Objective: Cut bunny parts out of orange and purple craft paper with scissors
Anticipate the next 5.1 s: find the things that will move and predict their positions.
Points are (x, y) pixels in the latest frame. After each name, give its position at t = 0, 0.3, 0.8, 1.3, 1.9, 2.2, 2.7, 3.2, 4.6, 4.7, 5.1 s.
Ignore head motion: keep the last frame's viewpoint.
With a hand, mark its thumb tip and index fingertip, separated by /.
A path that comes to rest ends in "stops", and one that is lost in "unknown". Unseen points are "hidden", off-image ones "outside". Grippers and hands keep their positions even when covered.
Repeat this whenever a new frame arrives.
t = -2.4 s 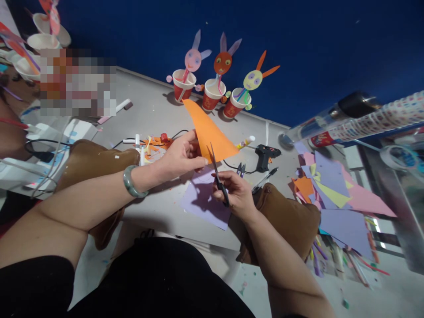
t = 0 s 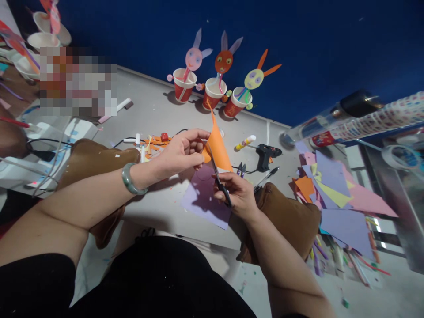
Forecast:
large orange paper sheet: (218, 148) (217, 147) (209, 140) (209, 140) (215, 142) (216, 145) (215, 157) (215, 155) (216, 157) (217, 156) (221, 146)
left hand: (207, 162)/(213, 139) (214, 163)/(212, 141) (204, 149)/(205, 136) (202, 151)/(205, 144) (204, 154)/(210, 148) (205, 159)/(212, 151) (206, 162)/(213, 152) (207, 162)/(215, 150) (206, 163)/(215, 147) (210, 164)/(213, 145) (218, 162)/(207, 156)
right hand: (213, 196)/(213, 178) (212, 195)/(214, 177) (212, 201)/(214, 184) (222, 204)/(219, 184) (220, 204)/(217, 185) (219, 202)/(217, 184) (217, 199)/(214, 183) (217, 197)/(214, 182) (217, 199)/(216, 182) (217, 198)/(217, 181) (215, 194)/(215, 179)

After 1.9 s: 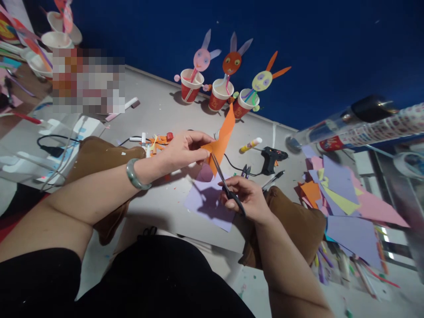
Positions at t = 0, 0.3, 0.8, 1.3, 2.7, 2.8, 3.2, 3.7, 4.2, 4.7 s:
large orange paper sheet: (222, 143) (223, 147) (222, 159) (221, 157) (222, 159) (223, 158) (228, 147) (226, 152) (229, 158) (242, 159)
left hand: (210, 155)/(216, 149) (211, 160)/(218, 153) (212, 164)/(220, 153) (212, 163)/(221, 151) (212, 165)/(222, 148) (216, 166)/(220, 147) (225, 164)/(213, 157) (215, 158)/(208, 156) (213, 163)/(209, 160) (212, 164)/(207, 163)
right hand: (225, 206)/(222, 187) (224, 204)/(221, 186) (222, 201)/(219, 185) (222, 199)/(219, 184) (222, 201)/(221, 184) (222, 200)/(221, 183) (220, 196)/(220, 180) (222, 203)/(220, 184) (224, 202)/(222, 185) (225, 203)/(220, 185)

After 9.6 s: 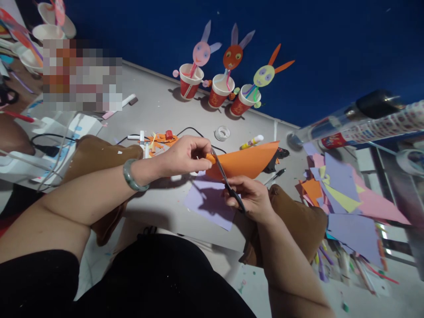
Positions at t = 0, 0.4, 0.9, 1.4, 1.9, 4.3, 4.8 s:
black-handled scissors: (227, 183) (225, 182) (263, 172) (219, 164) (217, 170) (233, 172) (202, 164)
large orange paper sheet: (243, 163) (245, 161) (229, 156) (221, 151) (206, 157) (380, 225) (380, 225)
small orange paper cutout: (210, 158) (209, 157) (207, 151) (194, 124) (186, 115) hidden (129, 138)
left hand: (209, 165)/(203, 162) (210, 166)/(205, 161) (208, 158)/(205, 156) (198, 131)/(195, 129) (193, 118)/(186, 118) unknown
right hand: (225, 203)/(224, 186) (223, 200)/(223, 183) (242, 172)/(260, 160) (214, 174)/(222, 164) (222, 178)/(218, 166) (226, 179)/(229, 169) (197, 173)/(199, 166)

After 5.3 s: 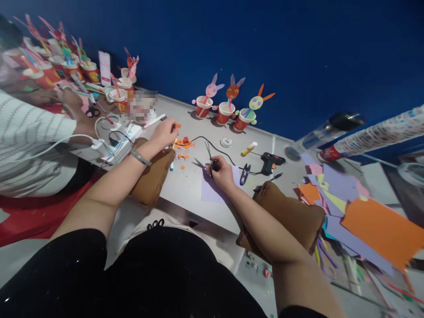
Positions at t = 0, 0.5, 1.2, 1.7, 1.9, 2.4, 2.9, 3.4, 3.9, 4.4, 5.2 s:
black-handled scissors: (211, 160) (234, 148) (233, 149) (240, 148) (239, 148) (225, 152) (222, 151) stops
small orange paper cutout: (178, 126) (219, 138) (219, 155) (223, 151) (223, 151) (219, 136) (220, 140) stops
left hand: (177, 131)/(177, 131) (217, 144)/(216, 145) (216, 157)/(214, 157) (223, 151)/(220, 153) (220, 153)/(219, 153) (221, 139)/(215, 141) (221, 142)/(216, 144) stops
right hand: (207, 166)/(210, 161) (220, 150)/(231, 147) (219, 153)/(229, 148) (225, 151)/(234, 147) (223, 152)/(233, 148) (212, 157)/(221, 151) (210, 159)/(217, 156) stops

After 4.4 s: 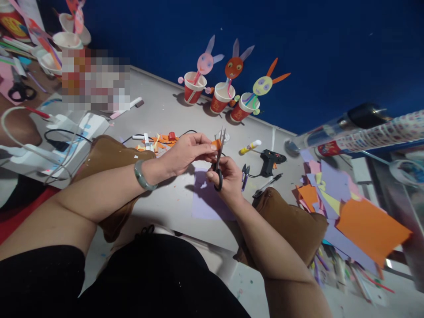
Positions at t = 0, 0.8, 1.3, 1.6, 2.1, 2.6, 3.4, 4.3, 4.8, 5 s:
left hand: (220, 148)/(210, 148) (218, 149)/(210, 149) (215, 147)/(208, 148) (214, 147)/(207, 147) (212, 145)/(207, 146) (212, 144)/(205, 144) (212, 148)/(206, 147) stops

